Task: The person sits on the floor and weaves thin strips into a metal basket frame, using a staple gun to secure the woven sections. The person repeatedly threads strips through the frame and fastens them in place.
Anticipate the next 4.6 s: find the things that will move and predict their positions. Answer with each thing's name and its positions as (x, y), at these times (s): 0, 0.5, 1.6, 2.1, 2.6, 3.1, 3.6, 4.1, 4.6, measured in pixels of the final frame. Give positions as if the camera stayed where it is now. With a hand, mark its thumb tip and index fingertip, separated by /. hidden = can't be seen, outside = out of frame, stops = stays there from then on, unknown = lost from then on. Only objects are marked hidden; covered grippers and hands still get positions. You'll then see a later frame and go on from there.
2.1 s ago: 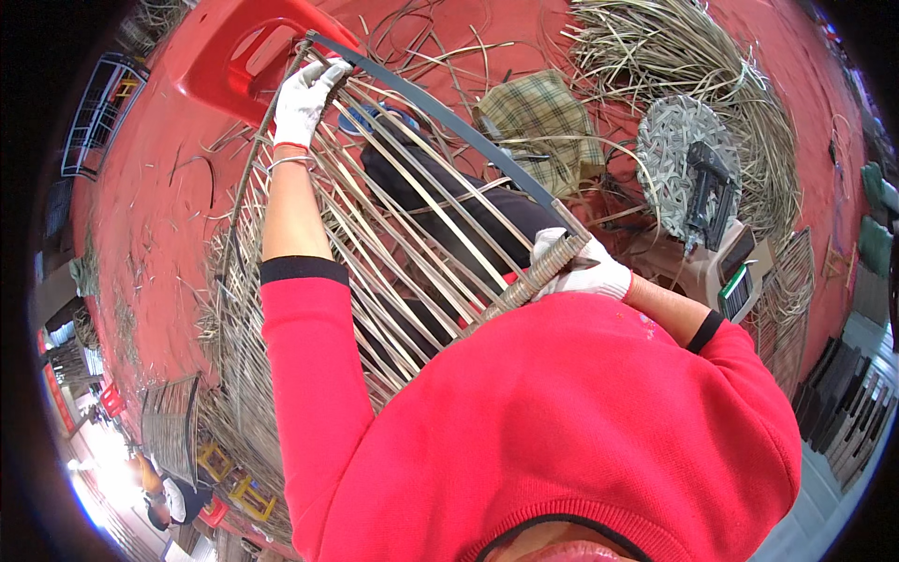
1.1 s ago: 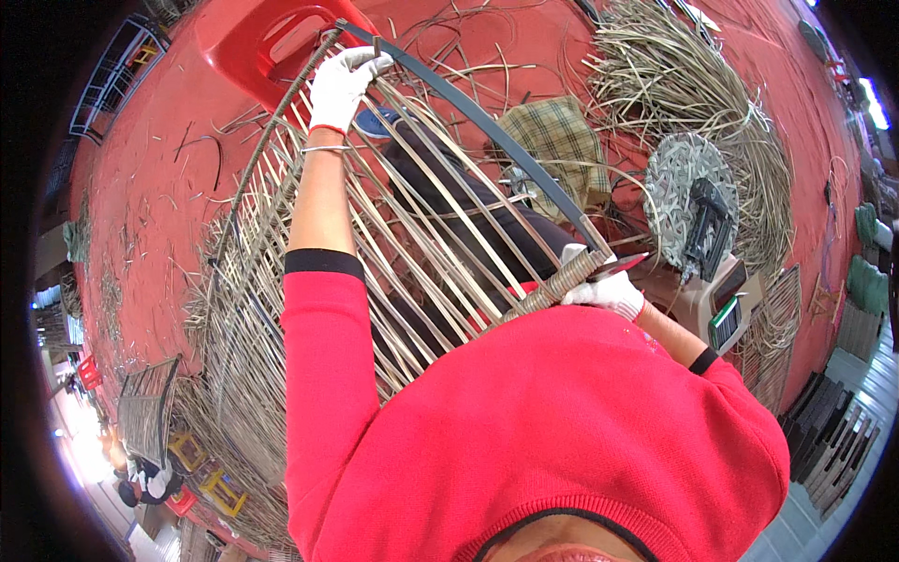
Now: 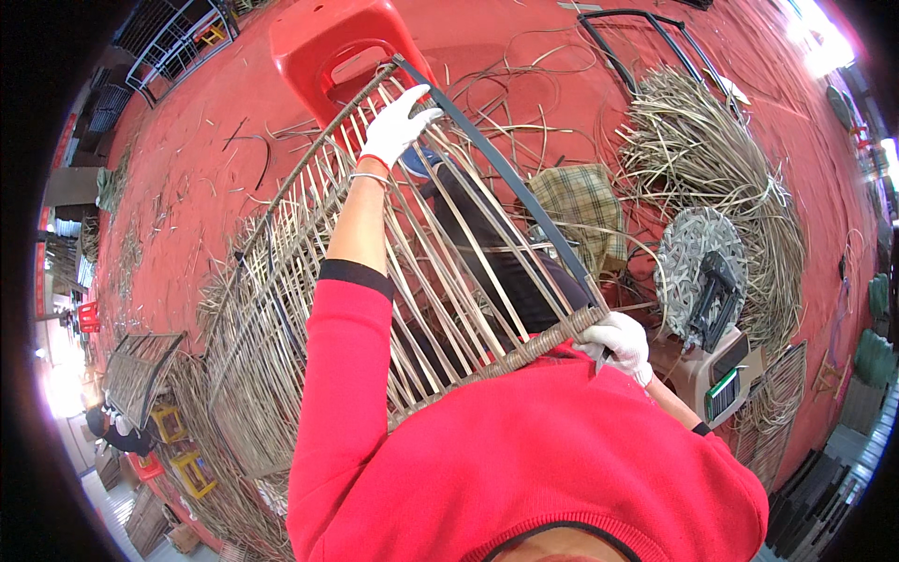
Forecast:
metal frame with woven strips: (407, 274) (403, 271) (379, 259) (387, 279) (382, 278) (359, 269) (347, 263) (339, 245) (337, 249)
small metal weaving knife: (600, 358) (591, 359) (598, 330) (616, 349) (700, 288) (630, 200) (500, 90) (428, 119) (395, 103)
thin tan weaving strip: (513, 225) (517, 231) (510, 208) (535, 255) (573, 206) (573, 166) (455, 73) hidden hidden
left hand: (437, 112)/(424, 88) (421, 100)/(418, 86) (388, 96)/(404, 94) (389, 119)/(398, 109) (364, 117)/(367, 100) (377, 151)/(374, 137) (359, 134)/(371, 124) (354, 132)/(370, 121) (367, 120)/(376, 117)
right hand: (574, 351)/(579, 339) (572, 346)/(581, 326) (578, 335)/(588, 320) (590, 358)/(596, 350) (689, 270)/(684, 277) (671, 173)/(667, 175) (528, 104)/(502, 77) (481, 93)/(433, 107) (436, 78)/(408, 90)

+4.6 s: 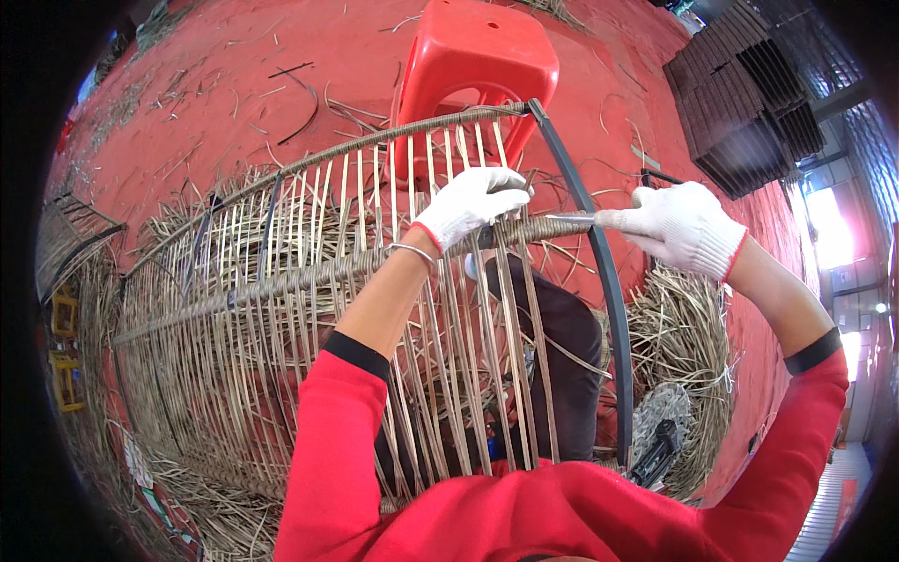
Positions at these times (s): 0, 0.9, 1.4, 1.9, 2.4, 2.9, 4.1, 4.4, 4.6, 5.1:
metal frame with woven strips: (400, 302) (364, 287) (369, 290) (372, 295) (374, 299) (366, 294) (359, 290) (363, 291) (363, 288) (360, 284)
small metal weaving knife: (579, 218) (565, 226) (559, 220) (552, 220) (542, 246) (539, 250) (548, 242) (546, 241) (542, 249) (539, 247)
left hand: (522, 199)/(523, 198) (523, 185)/(521, 190) (531, 193)/(521, 207) (529, 193)/(517, 206) (522, 196)/(512, 206) (518, 193)/(509, 207) (522, 180)/(514, 196) stops
right hand: (634, 232)/(600, 218) (606, 233)/(588, 228) (598, 220)/(578, 218) (583, 223)/(570, 221) (582, 274)/(577, 259) (571, 291)/(567, 259) (583, 274)/(572, 248) (576, 263)/(579, 258) (569, 298)/(565, 265) (562, 299)/(557, 261)

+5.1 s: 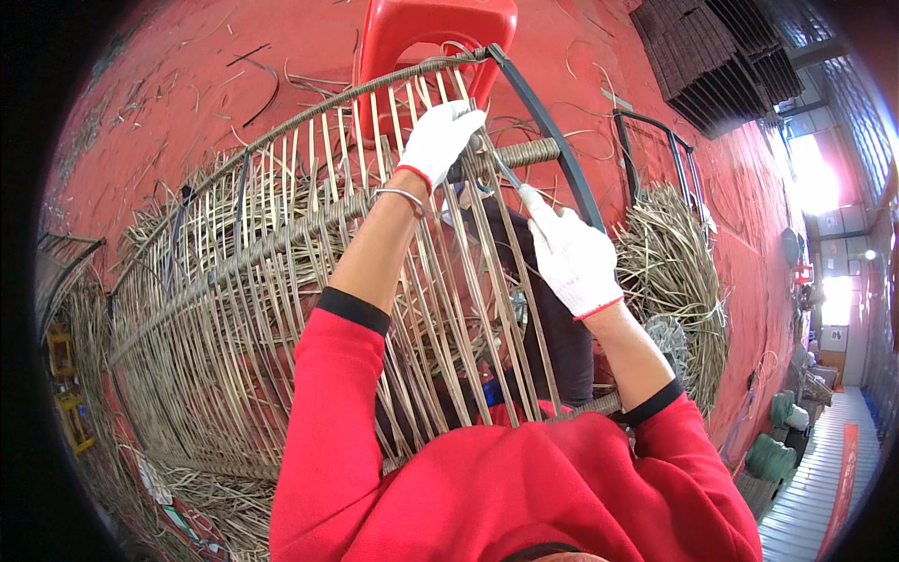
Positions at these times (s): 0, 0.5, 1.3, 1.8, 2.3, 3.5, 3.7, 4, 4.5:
small metal weaving knife: (510, 176) (590, 152) (508, 135) (518, 154) (531, 140) (561, 146) (503, 119) (489, 87) hidden
left hand: (482, 117)/(480, 129) (478, 116)/(479, 128) (478, 115)/(478, 126) (494, 155)/(494, 128) (502, 115)/(491, 97) (568, 280)/(570, 270) (567, 289)/(564, 292) (562, 296)/(560, 313) (557, 300)/(565, 315)
right hand: (540, 226)/(530, 188) (547, 192)/(552, 179) (510, 174)/(512, 173) (521, 187)/(522, 181) (510, 180)/(505, 193) (543, 158)/(529, 161) (490, 134)/(477, 136) (473, 96)/(459, 105) (502, 99)/(499, 105)

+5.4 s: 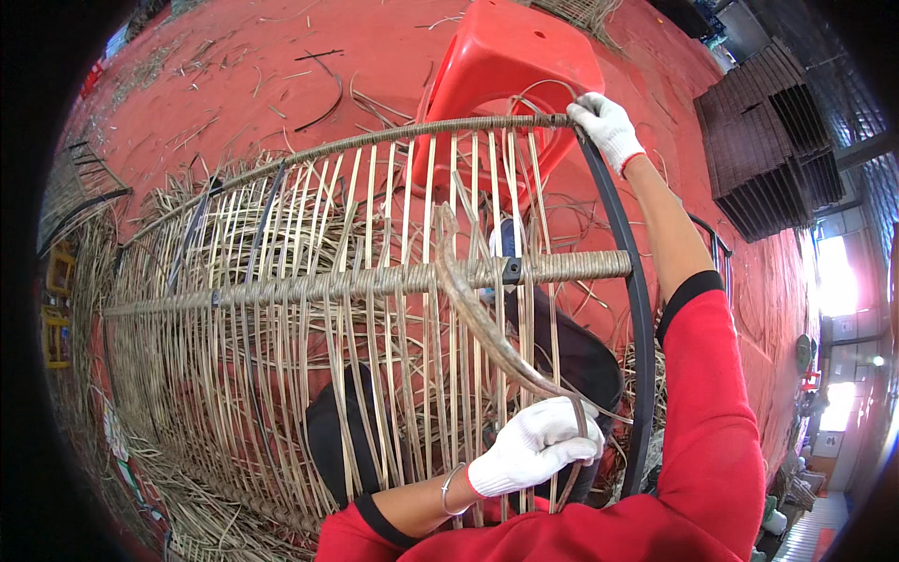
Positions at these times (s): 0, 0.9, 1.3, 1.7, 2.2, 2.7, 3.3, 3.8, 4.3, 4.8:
metal frame with woven strips: (365, 302) (370, 301) (385, 306) (403, 293) (427, 293) (427, 293) (431, 292) (426, 284) (429, 302) (429, 302)
small metal weaving knife: hidden (567, 98) (635, 149) (649, 157) (619, 158) (616, 166) (617, 180) (620, 184) (652, 187) (609, 167)
thin tan weaving strip: (541, 87) (529, 77) (558, 91) (572, 94) (541, 137) (531, 149) (526, 168) (531, 164) (570, 141) (489, 197)
left hand: (588, 448)/(589, 453) (587, 448)/(590, 452) (578, 446)/(587, 428) (512, 135)/(508, 121) (512, 135)/(509, 125) (524, 133)/(521, 113) (524, 131)/(519, 117) (542, 163)/(537, 160) (594, 205)/(568, 208) (572, 210)/(571, 212)
right hand: (568, 106)/(573, 107) (546, 108)/(552, 106) (601, 146)/(593, 156) (613, 144)/(599, 148) (583, 151)/(580, 149) (575, 166)/(577, 160) (573, 175)/(579, 174) (574, 178)/(582, 175) (625, 178)/(611, 168) (537, 156)/(522, 152)

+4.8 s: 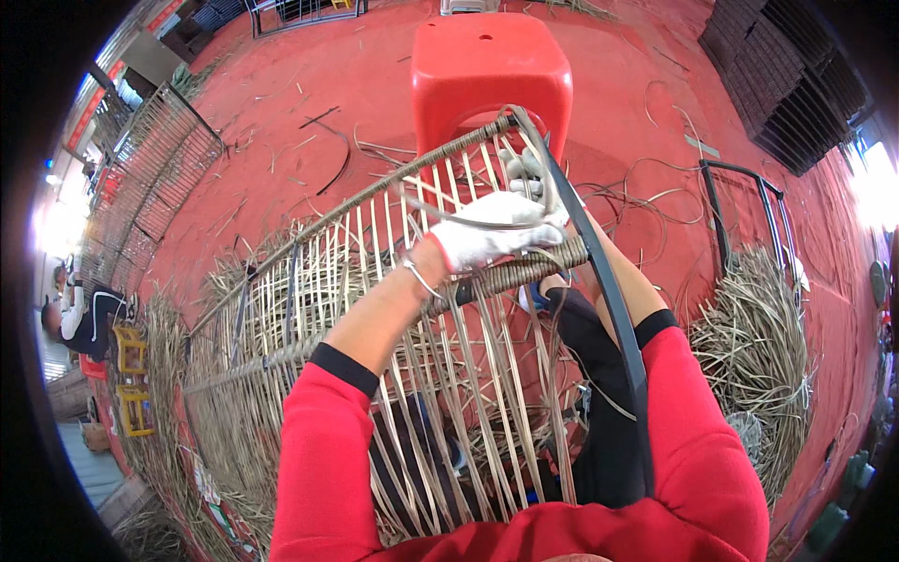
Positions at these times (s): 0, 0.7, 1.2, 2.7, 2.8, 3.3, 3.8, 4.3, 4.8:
metal frame with woven strips: (407, 337) (450, 321) (448, 321) (386, 419) (386, 419) (448, 307) (445, 308) (436, 315) (414, 357)
small metal weaving knife: (592, 151) (543, 145) (545, 148) (632, 331) (632, 332) (634, 323) (637, 321) (655, 240) (552, 26)
thin tan weaving strip: (478, 222) (484, 177) (486, 182) (542, 327) (539, 334) (553, 267) (554, 262) (525, 194) (482, 74)
left hand: (547, 218)/(555, 217) (490, 144)/(489, 135) (496, 151)/(490, 131) (521, 320)/(531, 301) (513, 259)/(519, 239) (492, 147)/(496, 118) (492, 140)/(482, 135) (472, 87)/(462, 100) (455, 50)/(444, 66)
right hand: (524, 161)/(509, 162) (516, 167)/(507, 170) (522, 171)/(513, 175) (591, 354)/(569, 345) (588, 358)/(565, 348) (584, 339)/(560, 337) (585, 328)/(561, 332) (632, 252)/(615, 246) (518, 46)/(509, 37)

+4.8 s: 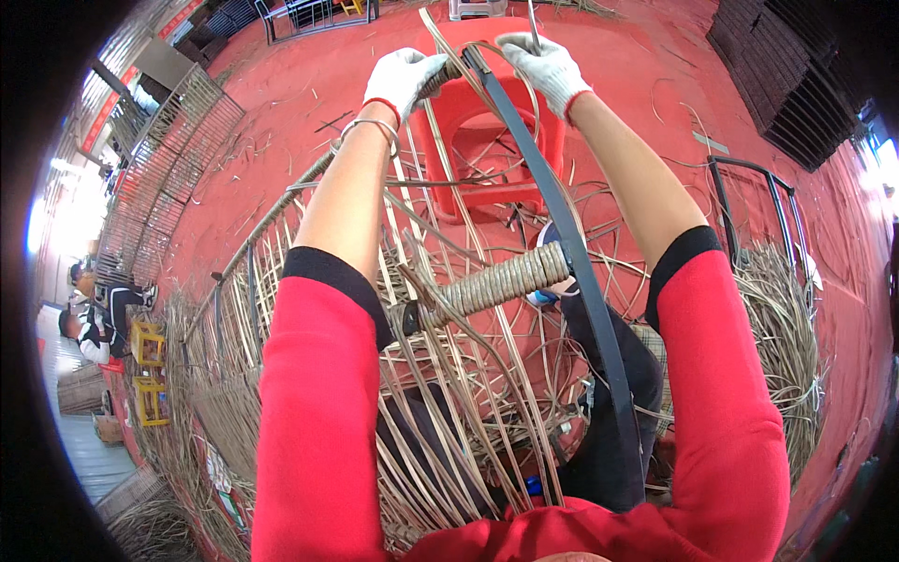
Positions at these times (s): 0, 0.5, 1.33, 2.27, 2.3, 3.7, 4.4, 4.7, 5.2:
metal frame with woven strips: (405, 337) (414, 326) (417, 328) (429, 319) (429, 320) (433, 373) (429, 426) (432, 435) (441, 463)
small metal weaving knife: (534, 28) (571, 108) (607, 219) (655, 446) (654, 452) (648, 455) (614, 524) (607, 534) (597, 558)
thin tan weaving strip: (471, 77) (465, 82) (564, 131) (568, 280) (571, 290) (575, 367) (573, 411) (587, 453) (591, 487)
left hand: (443, 57)/(435, 72) (450, 74)/(446, 86) (451, 94)/(456, 95) (465, 125)/(462, 103) (465, 124)/(462, 103) (441, 202)/(441, 172) (575, 527)/(575, 508) (576, 517)/(581, 490) (591, 527)/(606, 523)
right hand: (503, 49)/(494, 42) (464, 70)/(447, 70) (595, 225)/(600, 249) (631, 430)/(635, 444) (629, 436)/(629, 448) (604, 470)/(591, 485) (591, 515)/(578, 519) (591, 528)/(584, 532) (583, 549)/(586, 539)

